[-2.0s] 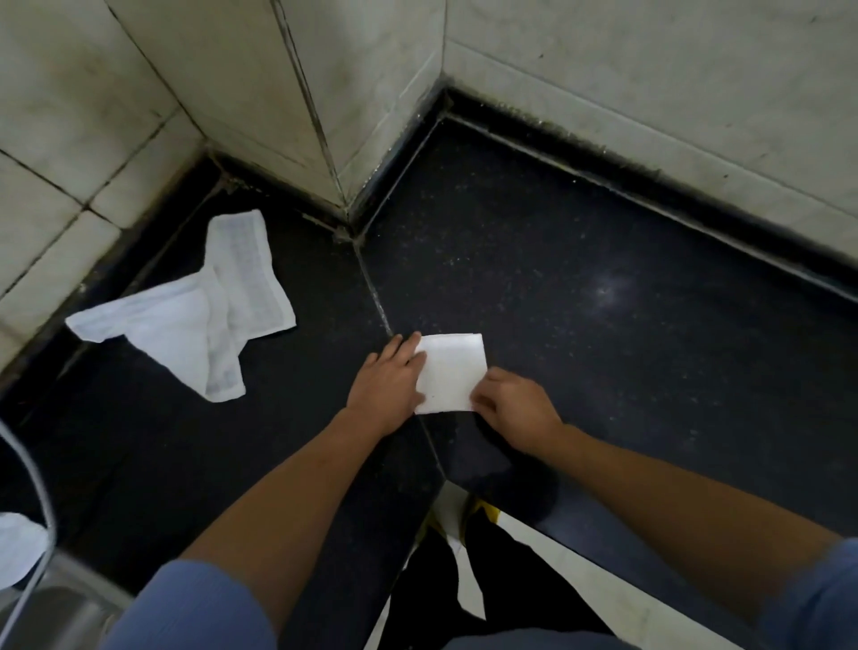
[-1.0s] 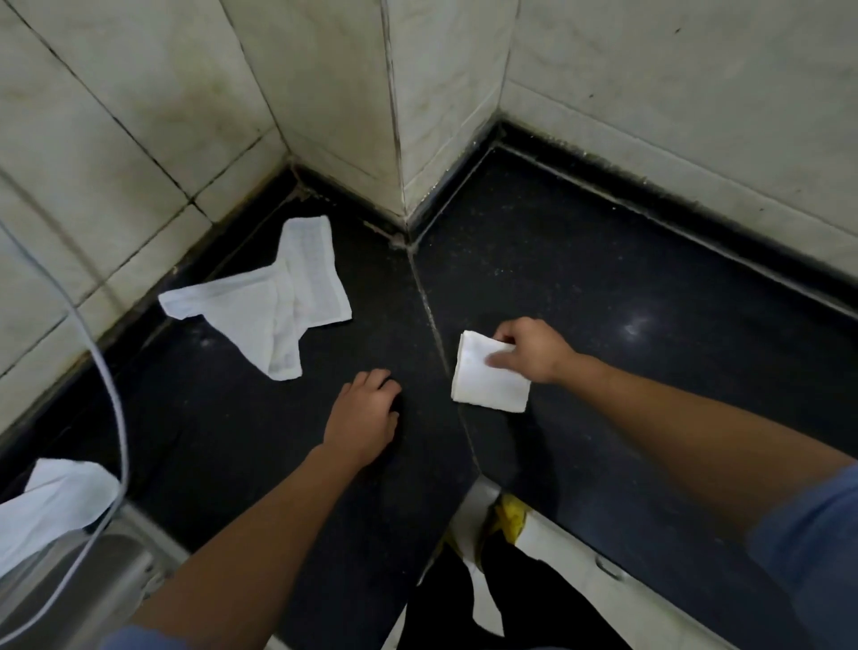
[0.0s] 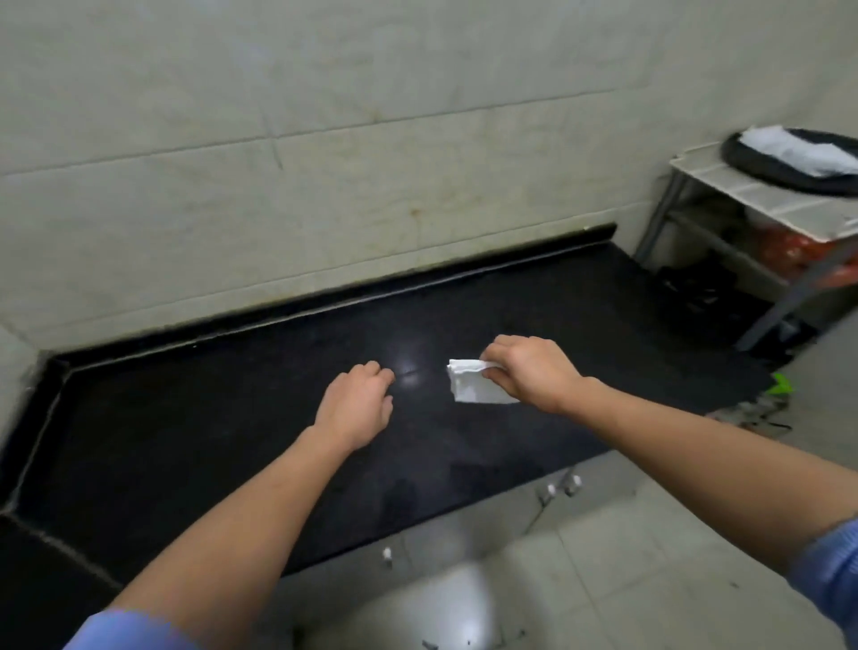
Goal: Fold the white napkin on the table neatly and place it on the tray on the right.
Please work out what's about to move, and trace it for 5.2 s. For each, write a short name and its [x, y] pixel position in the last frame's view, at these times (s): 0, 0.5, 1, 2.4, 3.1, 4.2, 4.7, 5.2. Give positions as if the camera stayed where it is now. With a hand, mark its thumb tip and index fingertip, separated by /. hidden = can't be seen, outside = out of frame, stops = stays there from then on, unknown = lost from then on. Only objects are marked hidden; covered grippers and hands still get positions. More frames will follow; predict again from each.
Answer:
white napkin: [479, 382] [791, 350] outside outside [801, 122] [854, 105] hidden hidden
left hand: [393, 392]/[391, 378] [668, 329]/[666, 317] [835, 243]/[833, 237] [783, 153]/[772, 149] [771, 163]/[759, 162] [733, 194]/[715, 195] [666, 367]/[647, 370] [527, 578]/[501, 584]
right hand: [484, 367]/[481, 359] [801, 337]/[796, 334] outside [846, 93]/[837, 97] [765, 121]/[759, 118] [750, 137]/[733, 142] [656, 278]/[637, 281] [496, 426]/[478, 420]

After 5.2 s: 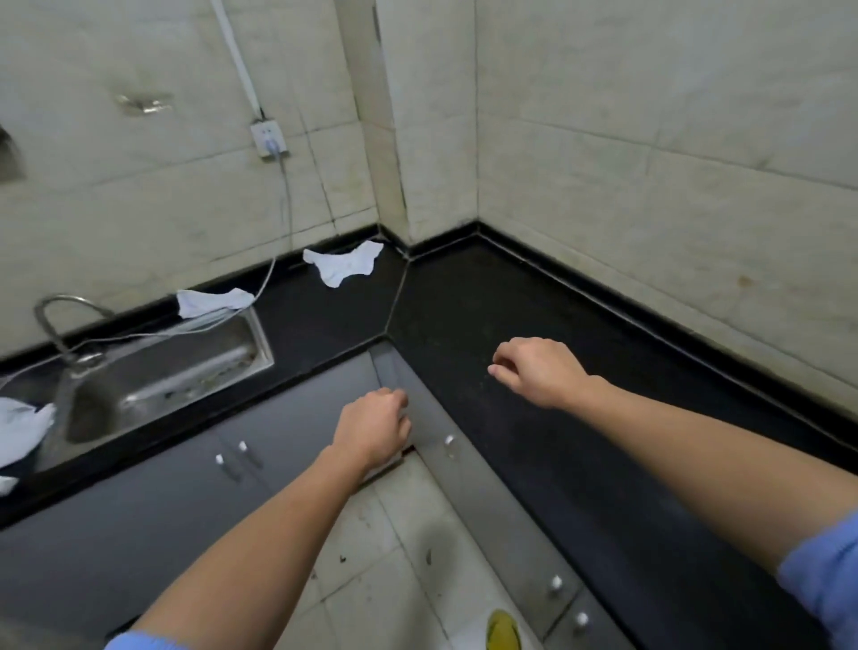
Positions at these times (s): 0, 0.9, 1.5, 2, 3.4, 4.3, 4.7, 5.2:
white napkin: [331, 267] [331, 267] [331, 267] [334, 262] [434, 295] [429, 302] [423, 310] [426, 303]
left hand: [405, 412]/[401, 404] [267, 281]/[265, 282] [278, 270]/[277, 271] [289, 275]/[287, 278] [404, 293]/[406, 295] [392, 308]/[397, 304] [380, 324]/[384, 322] [406, 307]/[415, 299]
right hand: [489, 365]/[496, 363] [329, 266]/[336, 267] [338, 256]/[344, 261] [340, 263]/[344, 269] [467, 301]/[465, 302] [456, 308]/[457, 305] [440, 302]/[437, 293] [443, 300]/[447, 299]

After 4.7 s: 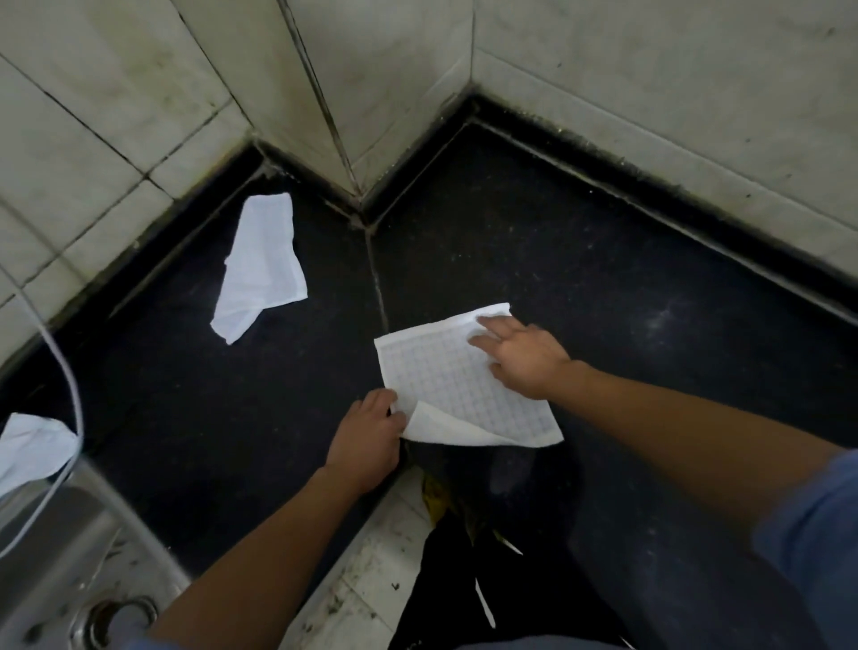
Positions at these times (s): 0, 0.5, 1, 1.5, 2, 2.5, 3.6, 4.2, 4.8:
white napkin: [459, 379] [465, 370] [460, 382] [459, 393] [453, 400] [454, 371] stops
left hand: [390, 447]/[395, 432] [429, 396]/[435, 360] [419, 474]/[441, 433] [404, 497]/[403, 493] [387, 475]/[387, 482] [374, 352]/[381, 352] [384, 410]/[369, 409] [392, 401]/[397, 358] [392, 403]/[396, 359]
right hand: [493, 360]/[473, 332] [508, 369]/[504, 350] [510, 488]/[500, 469] [504, 487]/[506, 448] [521, 460]/[519, 456] [508, 334]/[516, 331] [527, 383]/[526, 383] [508, 353]/[528, 347] [501, 350]/[507, 346]

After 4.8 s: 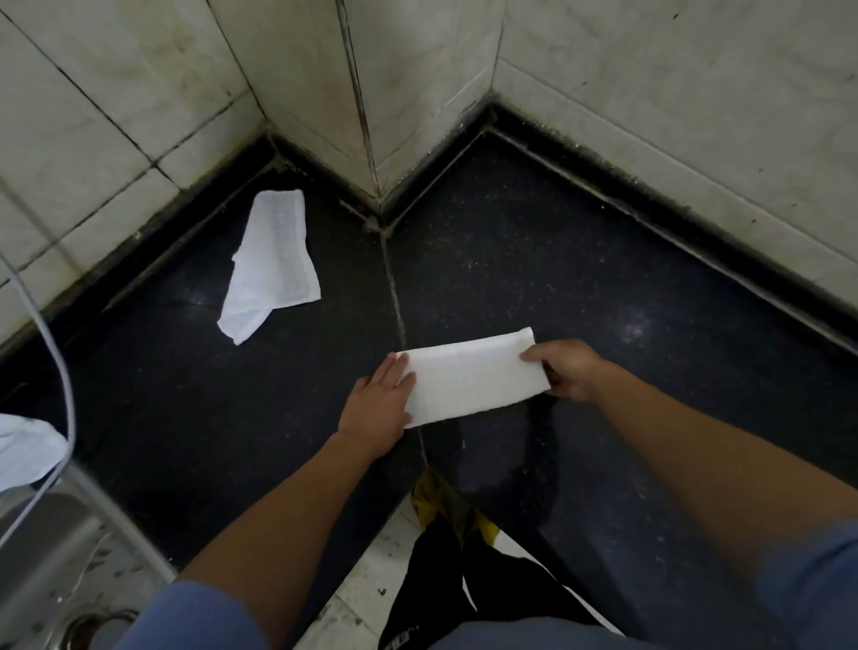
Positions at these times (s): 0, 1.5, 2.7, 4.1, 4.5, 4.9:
white napkin: [472, 377] [429, 383] [431, 386] [798, 497] outside outside
left hand: [410, 410]/[413, 365] [404, 413]/[404, 404] [403, 408]/[402, 366] [600, 400]/[601, 379] outside outside
right hand: [521, 360]/[525, 356] [449, 348]/[443, 344] [467, 381]/[455, 350] [773, 459]/[781, 453] outside unknown

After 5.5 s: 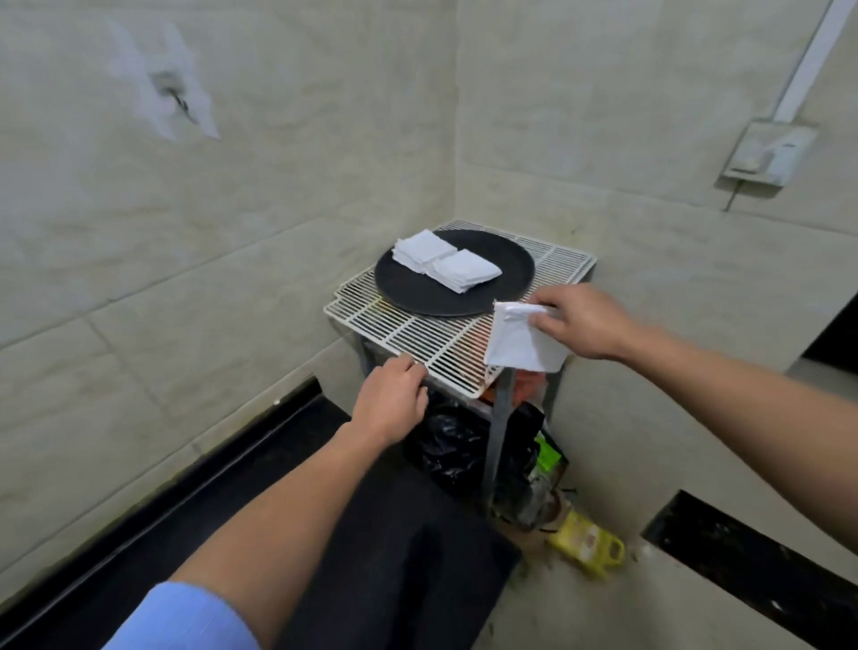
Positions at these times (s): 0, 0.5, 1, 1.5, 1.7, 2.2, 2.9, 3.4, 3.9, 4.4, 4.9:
white napkin: [524, 338] [498, 236] [467, 216] [434, 238] [434, 240] [429, 243] [451, 239] hidden hidden hidden hidden
left hand: [424, 387]/[424, 377] [444, 302]/[440, 297] [438, 288]/[428, 284] [424, 293]/[416, 291] [423, 295]/[416, 294] [422, 293]/[415, 290] [350, 538]/[333, 545] outside unknown
right hand: [532, 317]/[529, 317] [501, 219]/[496, 221] [454, 207]/[449, 209] [417, 228]/[409, 229] [409, 234]/[400, 227] [410, 249]/[399, 237] [323, 397]/[312, 399] outside unknown

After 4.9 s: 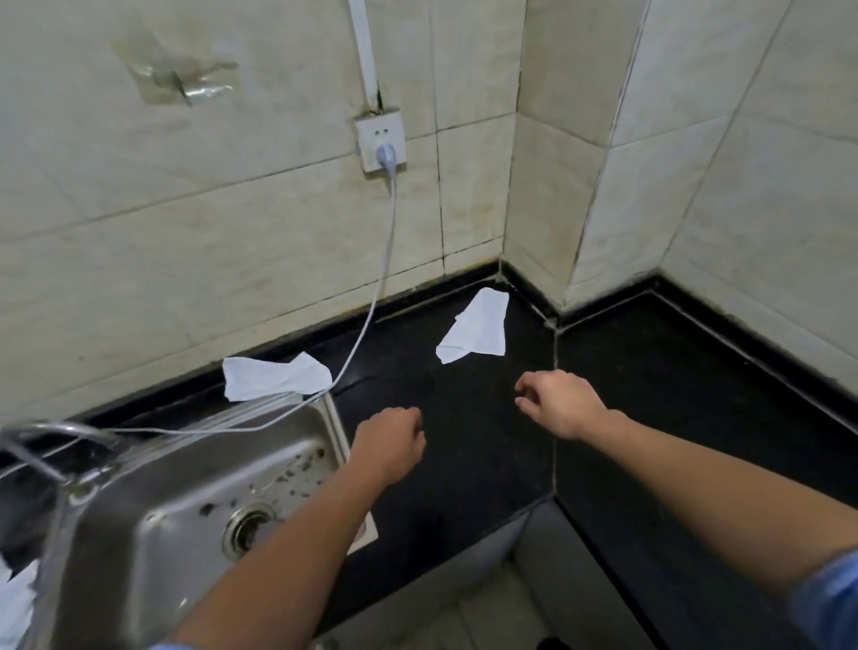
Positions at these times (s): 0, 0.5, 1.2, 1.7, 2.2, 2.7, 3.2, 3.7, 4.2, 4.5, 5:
white napkin: [476, 327] [476, 327] [482, 324] [505, 388] [500, 405] [488, 406] [482, 398] [483, 401] [489, 416] [491, 405] [488, 408]
left hand: [422, 428]/[417, 425] [429, 388]/[426, 391] [418, 379]/[415, 383] [448, 392]/[449, 385] [444, 416]/[446, 414] [448, 385]/[450, 379] [462, 421]/[460, 425] [468, 459]/[460, 451] [439, 466]/[446, 466] [439, 401]/[443, 397] [437, 390]/[433, 386]
right hand: [516, 397]/[517, 388] [500, 354]/[500, 351] [492, 337]/[493, 337] [529, 437]/[523, 436] [547, 395]/[553, 385] [523, 374]/[519, 365] [533, 428]/[526, 419] [536, 429]/[539, 430] [549, 443]/[551, 451] [540, 392]/[543, 397] [531, 374]/[534, 380]

